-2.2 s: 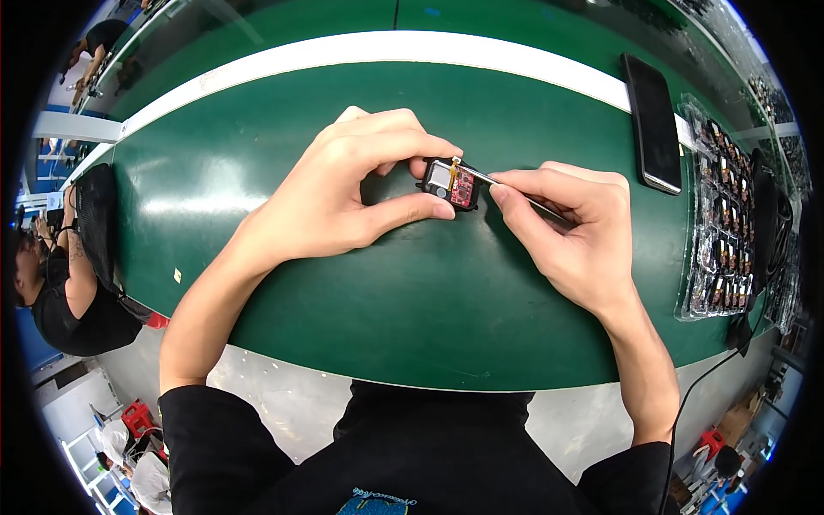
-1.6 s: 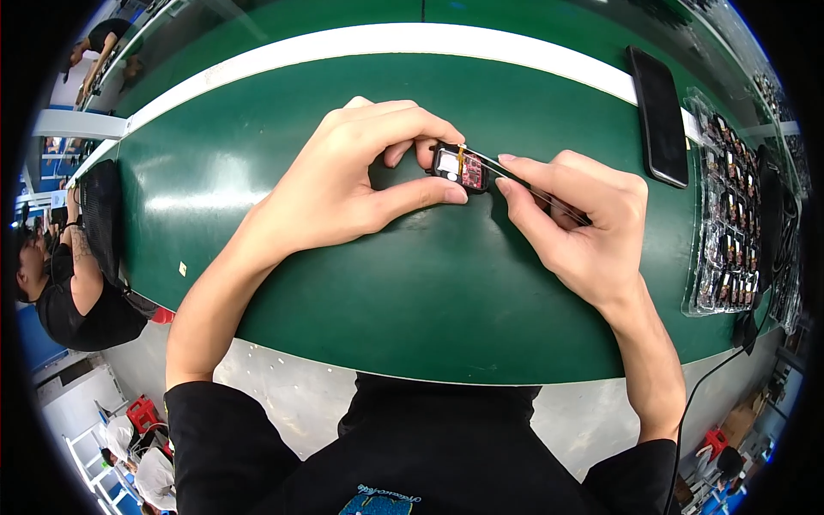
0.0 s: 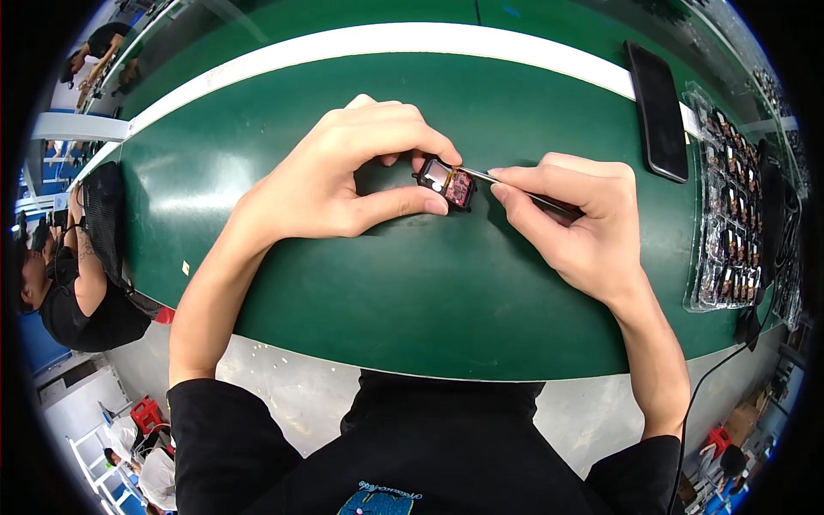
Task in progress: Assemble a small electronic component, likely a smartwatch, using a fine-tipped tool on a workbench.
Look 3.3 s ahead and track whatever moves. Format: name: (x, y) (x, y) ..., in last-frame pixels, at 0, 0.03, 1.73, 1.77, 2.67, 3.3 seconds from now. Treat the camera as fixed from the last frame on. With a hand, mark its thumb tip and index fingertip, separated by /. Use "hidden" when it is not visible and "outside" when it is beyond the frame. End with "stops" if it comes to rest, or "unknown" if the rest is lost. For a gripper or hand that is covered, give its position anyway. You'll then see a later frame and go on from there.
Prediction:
metal tweezers: (518, 192) (518, 191) (513, 170) (512, 171) (482, 184) (706, 181)
open black smartwatch case: (447, 184) (447, 184) (491, 184) (490, 185) (453, 194) (693, 161)
left hand: (423, 213)/(450, 164) (423, 214)/(450, 165) (460, 222)/(479, 159) (461, 222)/(478, 160) (428, 223)/(442, 164) (429, 204)/(438, 165)
right hand: (508, 192)/(498, 178) (507, 193)/(498, 179) (493, 211)/(506, 170) (494, 211)/(508, 170) (459, 218)/(467, 170) (681, 178)/(705, 161)

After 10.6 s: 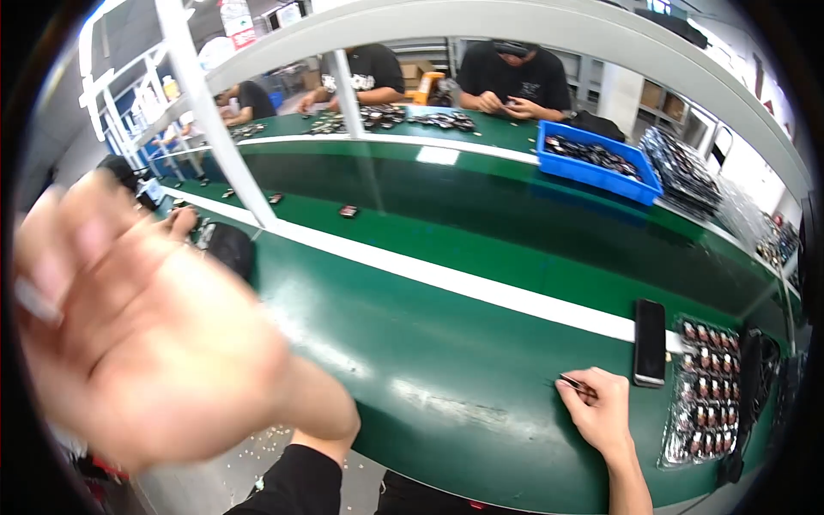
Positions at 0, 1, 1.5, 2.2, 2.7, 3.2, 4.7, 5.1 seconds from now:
metal tweezers: (574, 385) (568, 377) (563, 377) (569, 377) (560, 389) (563, 390) (547, 397) (545, 397)
open black smartwatch case: (349, 211) (486, 341) (500, 354) (494, 365) (492, 368) (504, 371) (505, 394) (503, 392)
left hand: (41, 261)/(58, 173) (371, 214)/(357, 198) (506, 371)/(516, 341) (484, 387)/(508, 344) (492, 388)/(509, 348) (495, 392)/(514, 353) (496, 408)/(516, 377) (493, 409)/(514, 374)
right hand: (559, 385)/(564, 380) (555, 375)/(559, 364) (547, 382)/(555, 372) (560, 375)/(559, 358) (548, 388)/(550, 372) (554, 388)/(555, 378) (542, 396)/(541, 395) (540, 395)/(540, 395)

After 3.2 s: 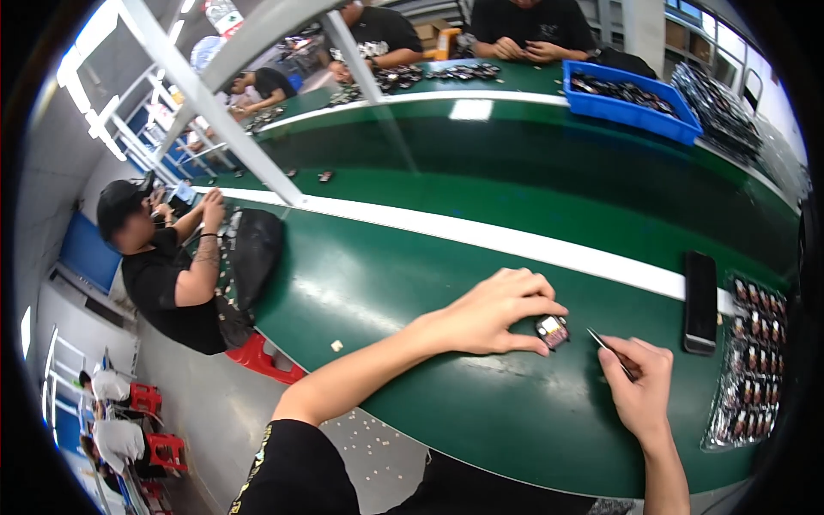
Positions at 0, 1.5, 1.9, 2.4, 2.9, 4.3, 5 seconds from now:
metal tweezers: (613, 355) (595, 363) (593, 363) (594, 364) (592, 365) (601, 350) (607, 335)
open black smartwatch case: (552, 332) (553, 357) (551, 356) (549, 356) (544, 358) (563, 334) (568, 333)
left hand: (540, 356)/(561, 313) (542, 375)/(563, 339) (538, 375)/(561, 337) (539, 374)/(558, 336) (534, 374)/(557, 339) (560, 362)/(563, 342) (558, 356)/(564, 326)
right hand: (603, 352)/(604, 341) (590, 362)/(589, 360) (588, 361)/(588, 361) (588, 365)/(589, 351) (586, 363)/(584, 353) (595, 352)/(597, 349) (601, 338)/(598, 334)

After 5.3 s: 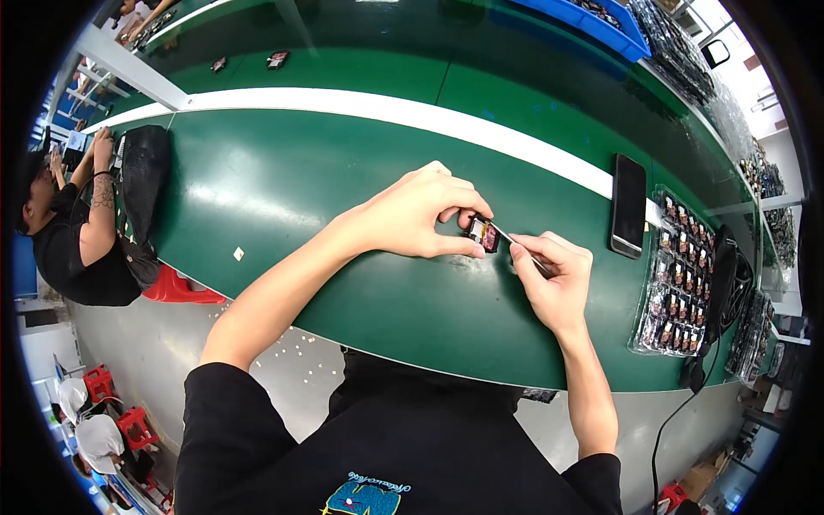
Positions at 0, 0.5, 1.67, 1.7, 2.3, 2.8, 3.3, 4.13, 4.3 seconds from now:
metal tweezers: (520, 248) (517, 257) (511, 243) (510, 245) (655, 286) (665, 239) (572, 183) (530, 221) (523, 225)
open black smartwatch case: (483, 233) (480, 236) (489, 250) (490, 255) (642, 278) (657, 230) hidden hidden hidden
open black smartwatch case: (277, 59) (277, 59) (277, 59) (277, 59) (277, 59) (327, 57) (471, 134) (484, 194) (482, 202)
left hand: (472, 256)/(487, 221) (472, 255)/(479, 227) (463, 256)/(492, 210) (464, 258)/(489, 213) (371, 113)/(360, 79) (339, 73)/(324, 47) (455, 153)/(472, 110) (468, 224)/(475, 184) (467, 232)/(477, 193)
right hand: (514, 248)/(512, 237) (506, 253)/(504, 241) (479, 267)/(504, 240) (480, 270)/(506, 244) (628, 283)/(654, 280) (650, 230)/(666, 240) (565, 176)/(561, 162) (519, 216)/(516, 208) (511, 222)/(509, 213)

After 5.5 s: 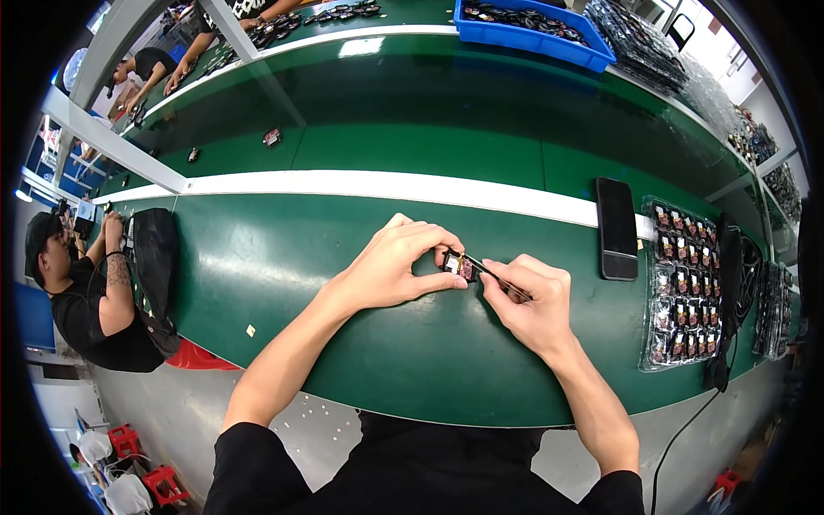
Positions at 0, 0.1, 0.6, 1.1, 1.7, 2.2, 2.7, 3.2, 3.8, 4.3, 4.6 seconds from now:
metal tweezers: (498, 279) (497, 280) (493, 278) (495, 283) (492, 284) (502, 271) (480, 272) (477, 270) (483, 273) (658, 269) (677, 277)
open black smartwatch case: (460, 267) (459, 267) (456, 270) (453, 274) (453, 277) (453, 273) (462, 281) (465, 294) (470, 302) (655, 278) hidden
open black smartwatch case: (272, 136) (272, 136) (272, 136) (272, 136) (272, 136) (272, 136) (272, 136) (272, 136) (272, 136) (272, 136) (356, 141)
left hand: (460, 290)/(461, 254) (459, 291)/(461, 254) (449, 294)/(457, 259) (446, 295)/(459, 262) (453, 297)/(458, 272) (452, 297)/(462, 260) (439, 292)/(471, 245) unknown
right hand: (486, 277)/(486, 262) (486, 278)/(485, 263) (484, 278)/(481, 265) (485, 281)/(481, 272) (484, 284)/(478, 273) (492, 271)/(490, 258) (462, 295)/(475, 260) (467, 302)/(483, 274) (469, 304)/(483, 278) (629, 279)/(649, 266) (658, 279)/(677, 276)

